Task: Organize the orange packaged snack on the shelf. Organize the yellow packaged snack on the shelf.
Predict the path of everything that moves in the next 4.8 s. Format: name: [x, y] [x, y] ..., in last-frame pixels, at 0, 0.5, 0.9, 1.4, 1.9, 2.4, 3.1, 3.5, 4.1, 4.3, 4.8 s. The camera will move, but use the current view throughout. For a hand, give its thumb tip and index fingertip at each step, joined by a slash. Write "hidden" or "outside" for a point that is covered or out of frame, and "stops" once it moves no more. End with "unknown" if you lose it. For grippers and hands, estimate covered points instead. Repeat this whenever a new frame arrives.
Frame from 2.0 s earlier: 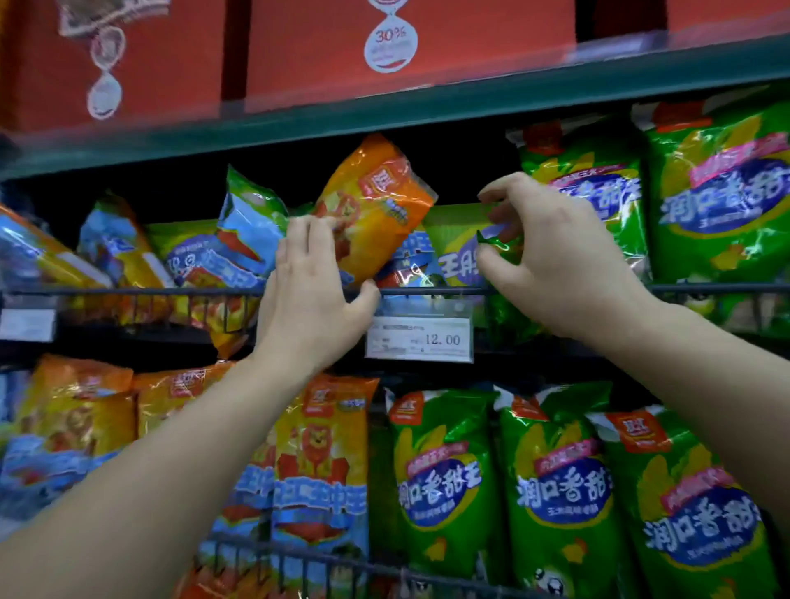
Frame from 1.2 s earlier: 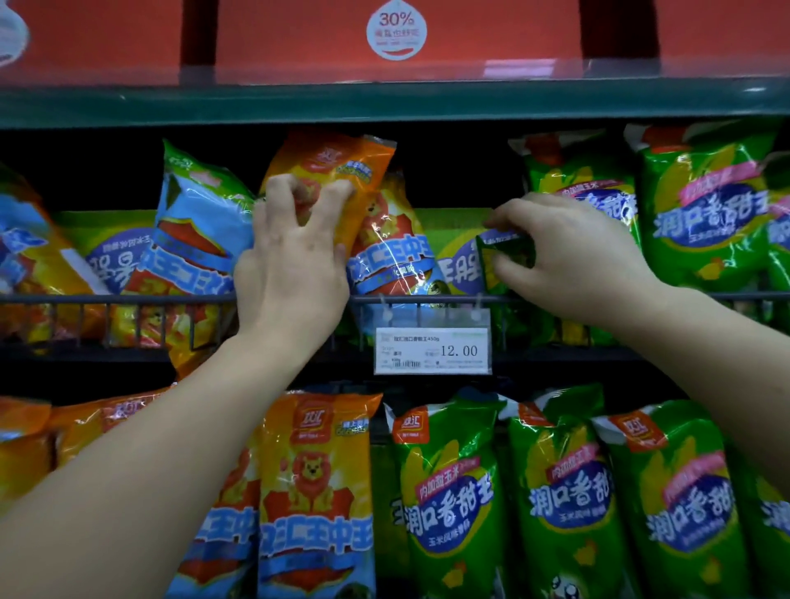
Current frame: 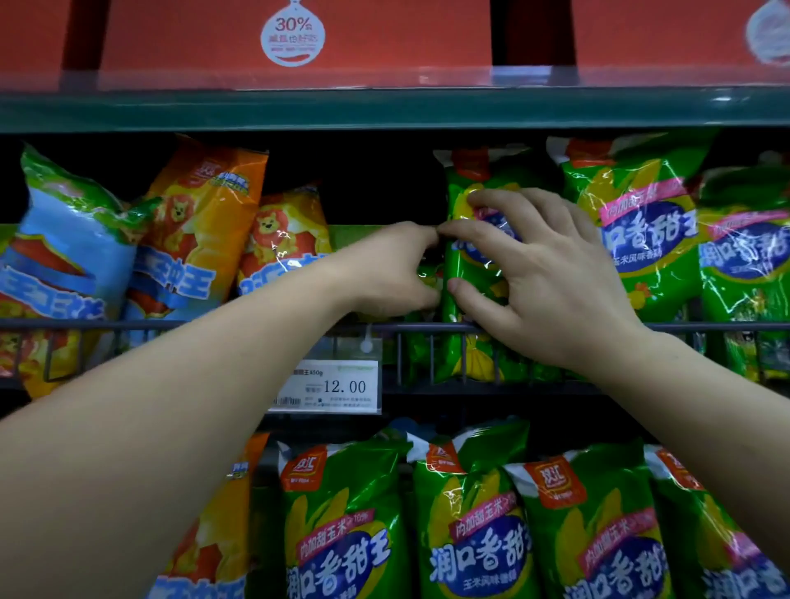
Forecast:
yellow lion sausage pack: [284, 247] [284, 247] [284, 247] [284, 247] [284, 247] [284, 247] [284, 247] [310, 284] [267, 266] [262, 267] [256, 268]
green corn sausage pack: [427, 303] [434, 298] [422, 275] [424, 275] [414, 251] [394, 235] [406, 245] [399, 239] stops
green corn sausage pack: [491, 253] [498, 256] [501, 259] [503, 257] [504, 259] [495, 271] [494, 274] [496, 274] [521, 260] stops
left hand: [438, 290]/[453, 258] [445, 296]/[455, 275] [410, 297]/[390, 275] [443, 288]/[430, 265] [426, 269]/[393, 263] [407, 242]/[367, 239] [408, 248]/[364, 229] [328, 231]/[307, 202] [236, 267]/[236, 236] [227, 268]/[229, 237] [223, 267]/[217, 237]
right hand: [453, 277]/[451, 225] [461, 272]/[467, 219] [464, 270]/[473, 222] [465, 273]/[473, 222] [468, 269]/[477, 222] [473, 277]/[469, 235] [472, 285]/[453, 236] [467, 276]/[458, 234] [274, 263]/[280, 202] [252, 263]/[292, 210] [249, 271]/[312, 203]

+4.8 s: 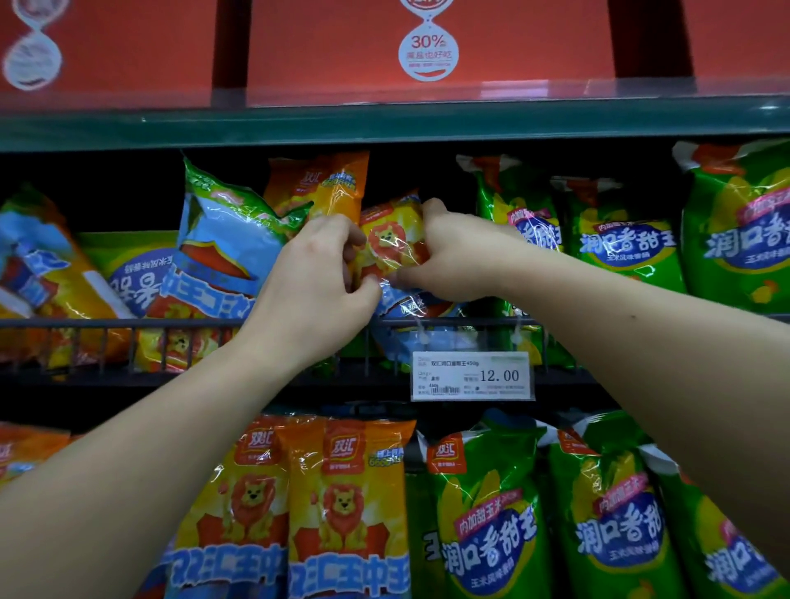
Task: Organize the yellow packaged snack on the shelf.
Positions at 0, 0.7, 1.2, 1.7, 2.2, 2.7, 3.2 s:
orange lion sausage pack: [318, 200] [318, 200] [318, 200] [318, 200] [315, 258] [310, 257] [305, 251]
yellow lion sausage pack: [397, 269] [417, 261] [416, 261] [408, 274] [431, 269] stops
left hand: [373, 269]/[365, 241] [410, 279]/[389, 203] [408, 282]/[382, 248] [323, 293]/[324, 267] [247, 291]/[199, 224] [233, 264]/[180, 214] [208, 239]/[159, 224]
right hand: [386, 273]/[429, 208] [411, 243]/[438, 184] [405, 251]/[437, 186] [421, 281]/[431, 245] [317, 265]/[345, 196] [308, 266]/[336, 174] [336, 236]/[357, 164]

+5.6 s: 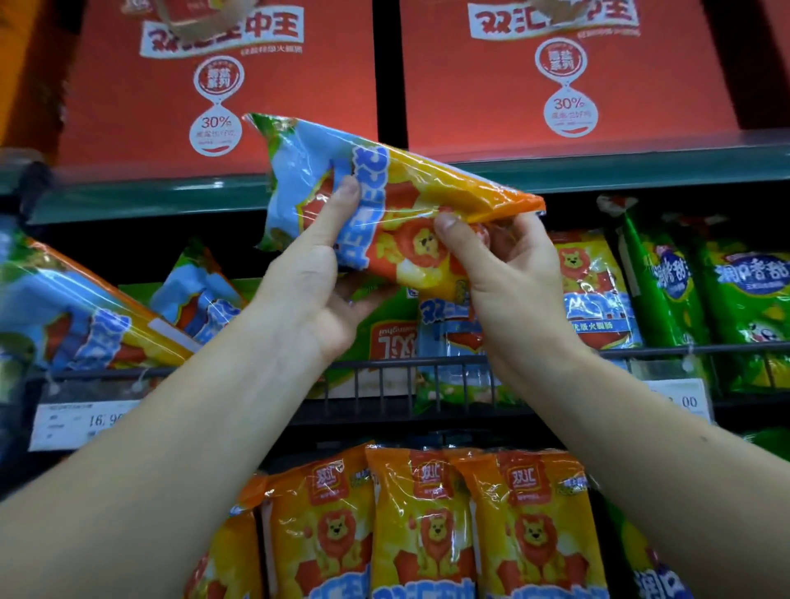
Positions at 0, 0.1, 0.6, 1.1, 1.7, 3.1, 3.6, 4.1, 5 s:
orange and blue lion sausage pack: [377, 204] [385, 210] [405, 219] [382, 269] [364, 293] [359, 320] [364, 319] [364, 324] [286, 341]
orange and blue lion sausage pack: [201, 303] [201, 303] [201, 303] [201, 303] [201, 303] [201, 303] [201, 303] [201, 303] [223, 326]
left hand: [367, 177]/[380, 194] [381, 188]/[386, 212] [345, 222]/[311, 244] [371, 282]/[362, 225] [356, 292]/[355, 275] [354, 298]/[344, 308] [320, 299]/[307, 291] [172, 318]/[179, 302] [116, 337]/[124, 317]
right hand: [438, 221]/[457, 212] [447, 214]/[467, 206] [452, 172]/[472, 153] [385, 215]/[390, 179] [347, 228]/[393, 190] [376, 257]/[415, 232] [383, 268]/[421, 227] [385, 287]/[391, 237] [217, 355]/[255, 339]

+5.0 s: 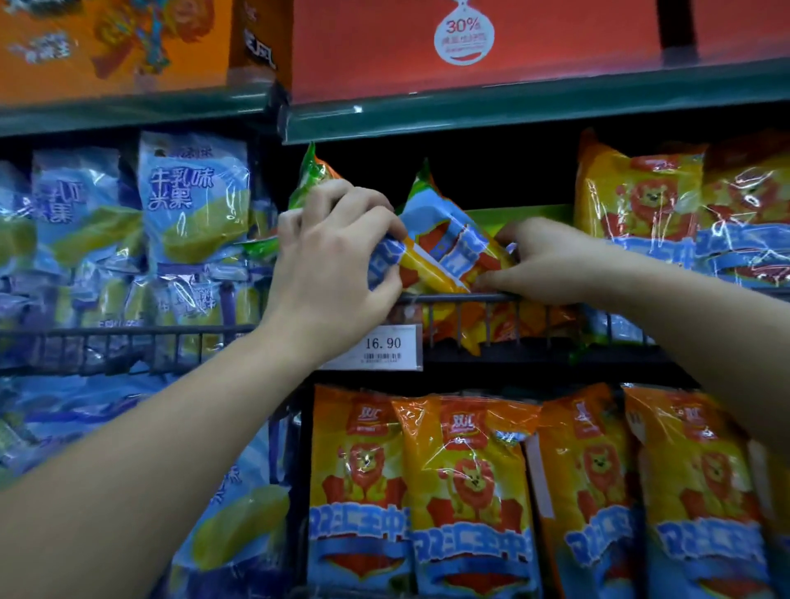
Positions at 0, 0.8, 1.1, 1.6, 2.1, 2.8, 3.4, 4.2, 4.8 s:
orange and blue lion sausage pack: [457, 257] [447, 202] [490, 191] [552, 165] [549, 138] [531, 180] [531, 208] [516, 235] [514, 244]
left hand: [394, 259]/[398, 239] [404, 204]/[407, 177] [464, 203]/[463, 132] [559, 207]/[523, 171] [551, 180]/[519, 168] [528, 201]/[491, 161] [499, 195]/[483, 156] [487, 219]/[490, 217] [483, 212]/[470, 222]
right hand: [467, 284]/[489, 272] [475, 208]/[484, 148] [508, 188]/[524, 126] [590, 167]/[599, 77] [617, 195]/[684, 71] [567, 202]/[590, 135] [568, 225]/[577, 187] [556, 218]/[580, 189] [555, 238]/[563, 182]

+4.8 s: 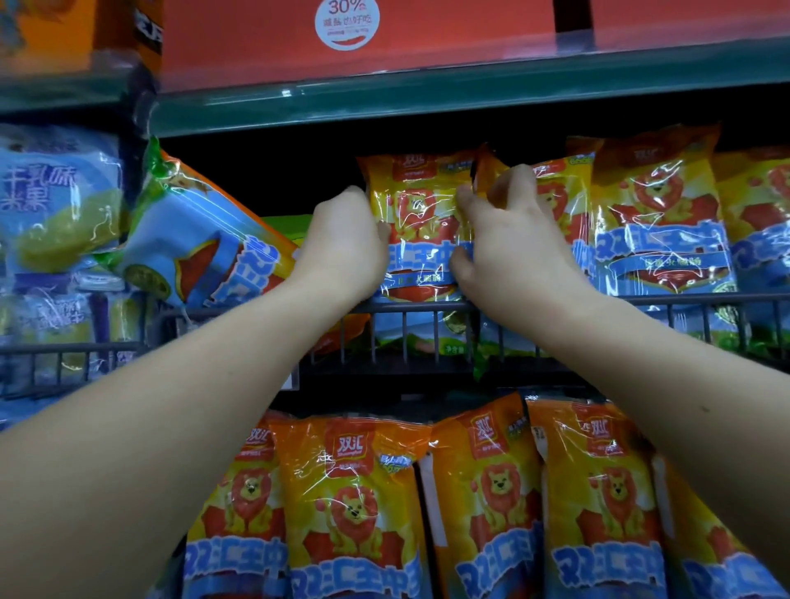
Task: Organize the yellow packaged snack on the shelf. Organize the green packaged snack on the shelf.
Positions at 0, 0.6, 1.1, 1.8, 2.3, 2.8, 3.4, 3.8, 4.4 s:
orange and blue lion sausage pack: [420, 247] [417, 247] [417, 247] [417, 247] [405, 245] [401, 233] [411, 240] [398, 245] [397, 248]
orange and blue lion sausage pack: [222, 249] [222, 249] [250, 259] [258, 222] [274, 162] [287, 173] [295, 222] [289, 249] [282, 246]
left hand: [384, 213]/[372, 223] [339, 237]/[333, 213] [277, 294]/[275, 230] [253, 211]/[212, 168] [252, 151]/[204, 131] [257, 176]/[248, 186] [266, 205]/[258, 200] [261, 214]/[261, 217] [265, 218]/[265, 219]
right hand: [457, 240]/[466, 180] [448, 242]/[471, 196] [437, 263]/[446, 229] [394, 269]/[408, 231] [346, 243]/[386, 190] [293, 197]/[341, 169] [309, 219]/[351, 228] [304, 217]/[338, 198] [302, 214]/[338, 194]

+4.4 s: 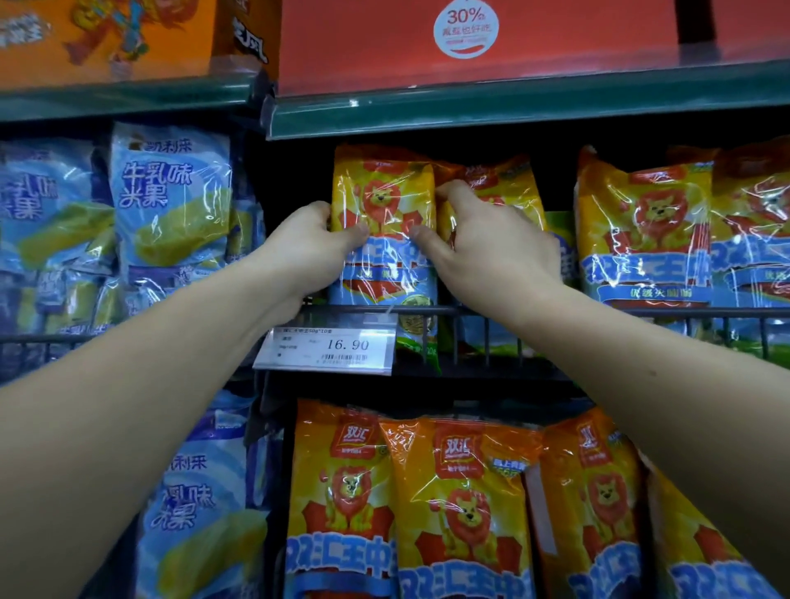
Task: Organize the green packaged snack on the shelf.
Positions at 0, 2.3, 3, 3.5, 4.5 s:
orange and blue lion sausage pack: [491, 253] [521, 257] [506, 254] [489, 255] [509, 244]
left hand: [369, 220]/[366, 220] [414, 261]/[337, 223] [436, 287]/[365, 189] [424, 274]/[362, 192] [588, 279]/[560, 188]
right hand: [415, 216]/[441, 198] [441, 217]/[455, 168] [445, 267]/[478, 182] [433, 235]/[468, 185] [671, 238]/[725, 175]

